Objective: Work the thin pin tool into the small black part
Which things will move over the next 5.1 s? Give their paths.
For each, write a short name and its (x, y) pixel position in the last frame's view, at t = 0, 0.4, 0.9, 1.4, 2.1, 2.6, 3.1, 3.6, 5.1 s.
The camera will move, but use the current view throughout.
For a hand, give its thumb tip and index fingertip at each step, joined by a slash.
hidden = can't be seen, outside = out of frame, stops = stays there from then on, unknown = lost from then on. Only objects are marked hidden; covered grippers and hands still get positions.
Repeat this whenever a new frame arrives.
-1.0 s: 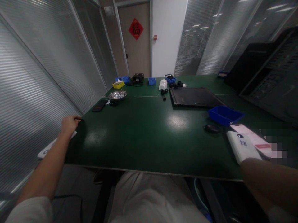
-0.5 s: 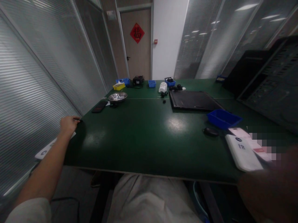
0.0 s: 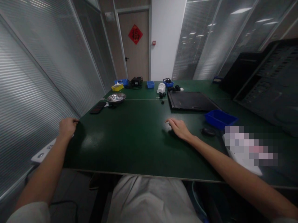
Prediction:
thin pin tool with black handle: (169, 123) (168, 124) (167, 126) (166, 127) (163, 133) (162, 134) (163, 134) (162, 136) (164, 133)
small black part: (76, 121) hidden hidden hidden (151, 133) stops
left hand: (79, 123)/(80, 122) (79, 123)/(79, 121) (79, 122)/(78, 123) (85, 121)/(86, 123) (152, 134)/(154, 135) (153, 135)/(154, 131) (153, 135)/(155, 133) (155, 137)/(156, 136) (152, 136)/(155, 134)
right hand: (170, 121)/(166, 124) (168, 123)/(165, 125) (167, 124)/(166, 127) (167, 125)/(167, 129) (161, 135)/(161, 134) (160, 135)/(160, 135) (160, 135)/(159, 135) (159, 138)/(158, 137) (161, 134)/(160, 134)

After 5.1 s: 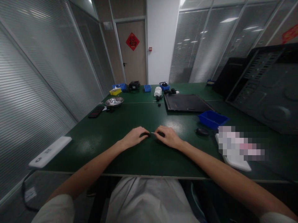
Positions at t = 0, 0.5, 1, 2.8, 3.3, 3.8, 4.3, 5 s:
small black part: (146, 134) (91, 123) (84, 125) hidden hidden hidden hidden (147, 136)
left hand: (148, 137)/(151, 135) (94, 124)/(94, 123) (84, 125)/(83, 124) (84, 126)/(82, 126) stops

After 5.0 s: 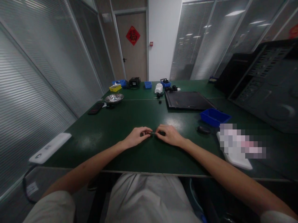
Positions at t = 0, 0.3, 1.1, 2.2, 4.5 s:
left hand: (151, 136)/(154, 132) (149, 136)/(152, 132) (148, 134)/(150, 133) (150, 136)/(151, 135) (79, 122)/(77, 122)

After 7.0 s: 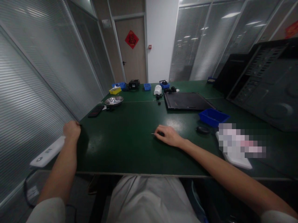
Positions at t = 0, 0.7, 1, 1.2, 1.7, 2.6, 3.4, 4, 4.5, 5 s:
small black part: hidden (147, 133) (147, 134) (146, 135) (147, 135) (147, 136) (146, 134) (116, 122) (79, 124) hidden

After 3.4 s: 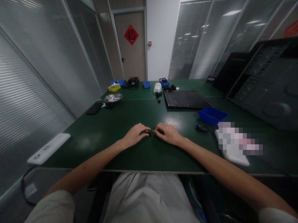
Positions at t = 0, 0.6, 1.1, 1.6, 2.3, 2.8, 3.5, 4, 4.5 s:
small black part: (146, 132) (115, 120) (78, 121) hidden hidden (79, 123) (81, 124) (139, 130) (145, 134)
left hand: (149, 136)/(151, 131) (114, 122)/(117, 120) (79, 122)/(80, 121) (77, 122)/(78, 122) (78, 122)/(78, 121) (82, 121)/(81, 123) (84, 121)/(82, 123) (141, 131)/(141, 130) (148, 135)/(149, 134)

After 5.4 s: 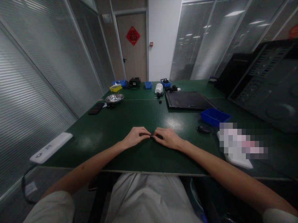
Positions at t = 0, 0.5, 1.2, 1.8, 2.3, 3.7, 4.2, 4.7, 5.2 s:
small black part: (147, 135) (147, 135) (148, 135) (146, 135) (105, 118) (82, 121) (101, 124) (122, 128) (146, 132)
left hand: (150, 137)/(152, 136) (150, 137)/(153, 136) (146, 133)/(150, 133) (149, 137)/(150, 135) (106, 119)/(107, 118) (83, 121)/(84, 121) (82, 121)/(82, 122) unknown

